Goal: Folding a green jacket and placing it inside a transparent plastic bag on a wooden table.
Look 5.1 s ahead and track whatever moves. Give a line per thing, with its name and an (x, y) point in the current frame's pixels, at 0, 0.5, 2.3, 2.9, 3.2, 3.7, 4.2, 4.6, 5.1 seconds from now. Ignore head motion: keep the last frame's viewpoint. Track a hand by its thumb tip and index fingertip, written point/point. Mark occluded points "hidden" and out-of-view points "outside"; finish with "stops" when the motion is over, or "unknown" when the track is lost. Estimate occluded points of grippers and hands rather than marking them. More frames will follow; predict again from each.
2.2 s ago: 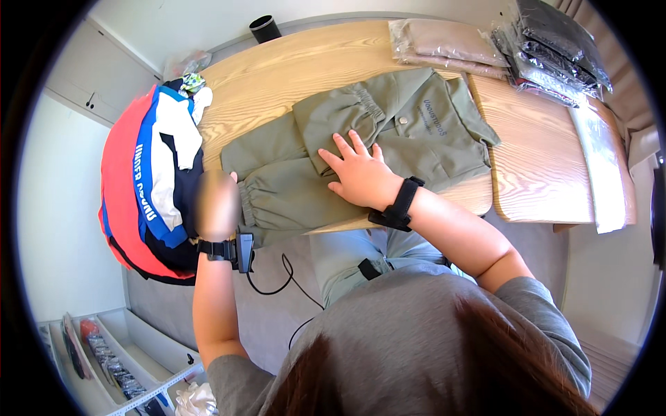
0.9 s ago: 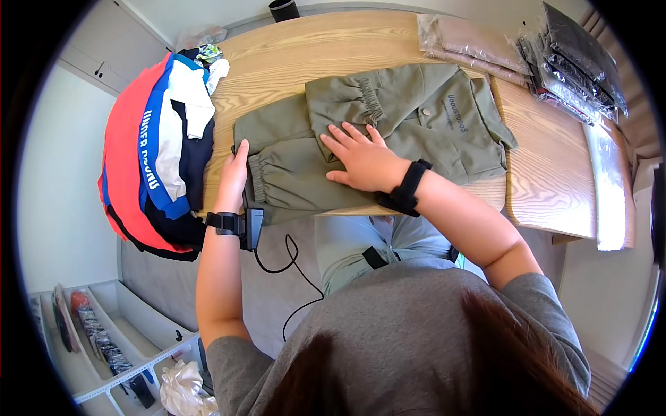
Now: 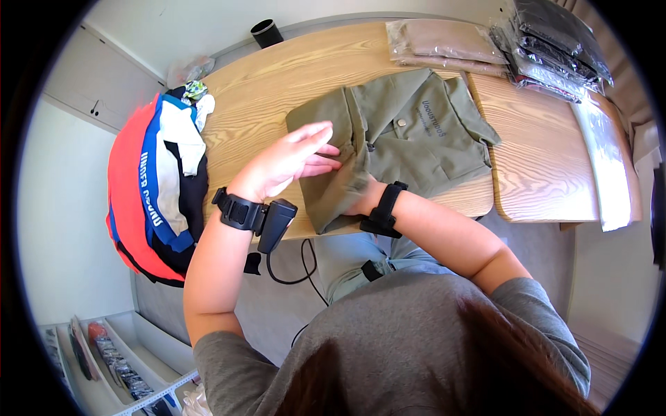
left hand: (327, 136)/(326, 130) (348, 196)/(338, 159) (353, 235)/(344, 207) (343, 224)/(334, 216) (342, 224)/(335, 219) (339, 220)/(335, 218) (338, 220)/(335, 219) (339, 220)/(336, 218) (342, 217)/(340, 215)
right hand: (319, 194)/(307, 177) (375, 162)/(366, 164) (365, 120)/(379, 127) (376, 129)/(385, 113) (367, 233)/(359, 225) (358, 230)/(354, 222) (355, 230)/(350, 221) (354, 229)/(348, 220) (412, 196)/(403, 187)

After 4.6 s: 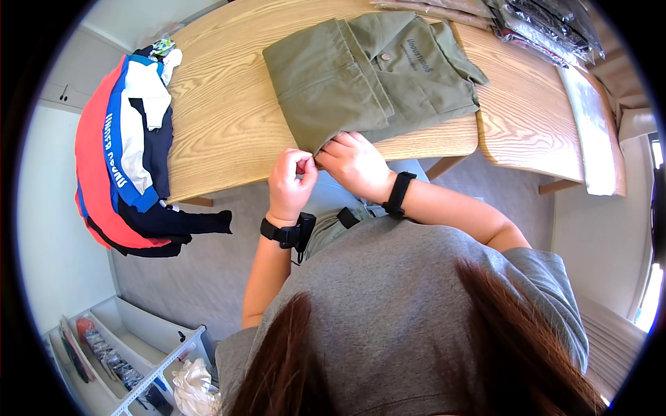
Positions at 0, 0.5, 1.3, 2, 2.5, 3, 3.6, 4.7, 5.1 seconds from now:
olive green jacket: (364, 79) (366, 74) (370, 72) (372, 68) (345, 80) (329, 85) (316, 91) (332, 88) (328, 89)
left hand: (310, 160)/(307, 157) (313, 157)/(312, 154) (345, 151)/(338, 139) (330, 141)/(328, 137) (294, 161)/(248, 142) (266, 183)/(247, 160) (236, 187)/(232, 180) (214, 91)/(212, 69) (233, 124)/(219, 128)
right hand: (327, 168)/(320, 159) (390, 135)/(379, 125) (429, 106)/(413, 80) (451, 92)/(426, 70) (439, 99)/(419, 86) (333, 69)/(342, 65) (351, 87)/(347, 83) (378, 77)/(379, 65) (367, 64)/(370, 63)

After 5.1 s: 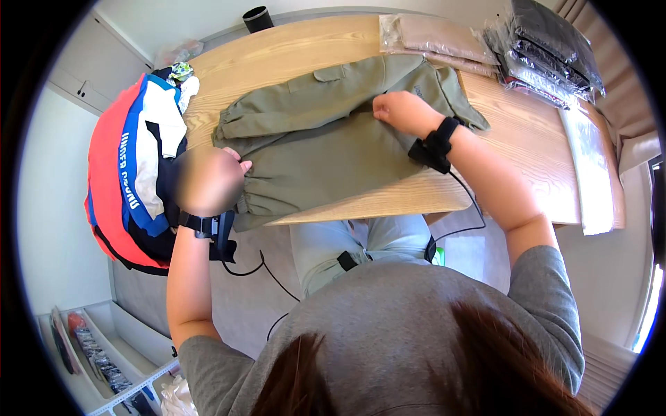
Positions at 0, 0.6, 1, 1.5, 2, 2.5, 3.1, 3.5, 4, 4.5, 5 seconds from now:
olive green jacket: (338, 137) (338, 136) (338, 138) (335, 141) (343, 137) (353, 134) (352, 134) (345, 137) (338, 137) stops
left hand: (246, 163)/(233, 164) (245, 149)/(235, 150) (242, 153)/(238, 149) (241, 170)/(235, 154) (245, 209)/(273, 180) (242, 209)/(270, 176) (240, 203)/(259, 178) (242, 207)/(259, 182) (252, 213)/(262, 191) (249, 208)/(259, 185) (253, 213)/(263, 197)
right hand: (376, 115)/(379, 114) (379, 105)/(381, 104) (383, 126)/(378, 109) (407, 163)/(386, 140) (410, 170)/(388, 140) (466, 136)/(449, 117) (462, 139)/(455, 132) stops

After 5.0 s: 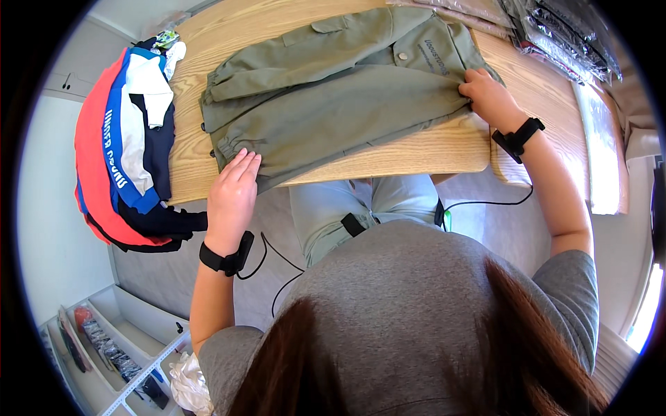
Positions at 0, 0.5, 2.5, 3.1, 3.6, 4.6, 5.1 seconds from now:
olive green jacket: (341, 93) (339, 93) (329, 90) (330, 92) (337, 100) (341, 99) (330, 104)
left hand: (248, 178)/(257, 159) (308, 149)/(283, 112) (221, 116)/(228, 80) (225, 124)/(238, 103) (250, 121)/(241, 92) (229, 94)/(224, 79) (227, 100)/(218, 108)
right hand: (475, 97)/(466, 94) (473, 98)/(464, 97) (350, 85)/(331, 54) (337, 88)/(308, 74) unknown

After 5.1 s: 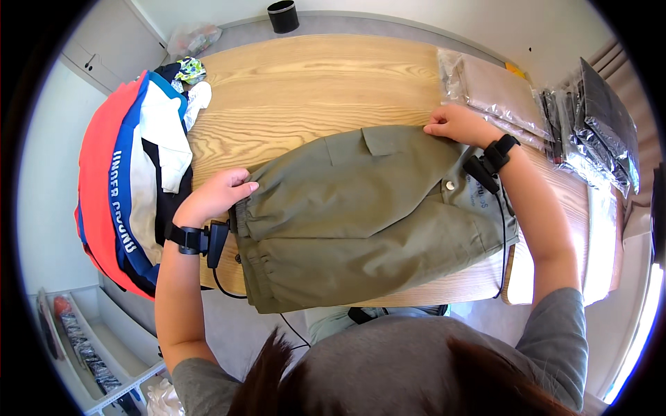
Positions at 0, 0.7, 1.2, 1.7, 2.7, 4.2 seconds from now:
olive green jacket: (364, 213) (368, 216) (366, 222) (368, 213) (379, 217) (429, 198)
left hand: (255, 184)/(243, 189) (249, 185)/(243, 188) (247, 186)/(237, 179) (274, 220)/(266, 178) (225, 205)/(229, 213) (381, 165)/(358, 157)
right hand: (427, 131)/(437, 134) (431, 134)/(442, 135) (433, 136)/(437, 122) (388, 174)/(390, 135) (302, 245)/(303, 203) (397, 190)/(377, 178)

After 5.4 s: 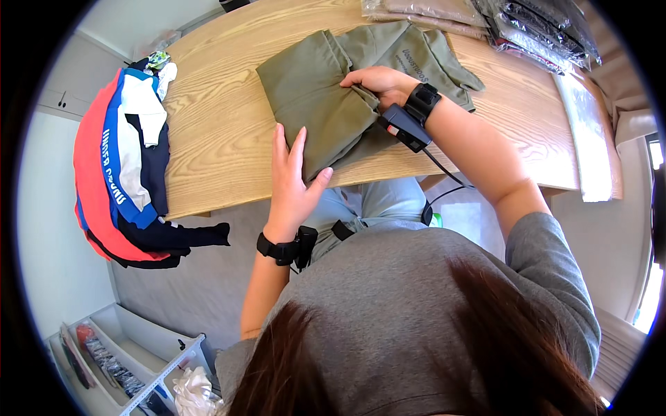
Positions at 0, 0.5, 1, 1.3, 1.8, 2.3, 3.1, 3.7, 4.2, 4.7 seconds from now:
olive green jacket: (359, 94) (359, 87) (362, 85) (360, 86) (364, 93) (366, 86) (369, 84) (383, 82) (378, 83) (377, 86)
left hand: (325, 171)/(302, 129) (318, 173)/(321, 131) (319, 175)/(322, 134) (320, 174)/(323, 132) (320, 174)/(322, 128) (321, 169)/(307, 124) (333, 73)/(346, 75) (381, 94)/(376, 63) (387, 94)/(376, 63) (337, 60)/(342, 38)
right hand: (339, 83)/(335, 93) (346, 81)/(343, 89) (350, 81)/(341, 89) (371, 118)/(376, 80) (391, 120)/(383, 85) (357, 167)/(356, 125) (380, 146)/(372, 128) (414, 115)/(399, 106) (420, 112)/(401, 121) (429, 102)/(430, 93)

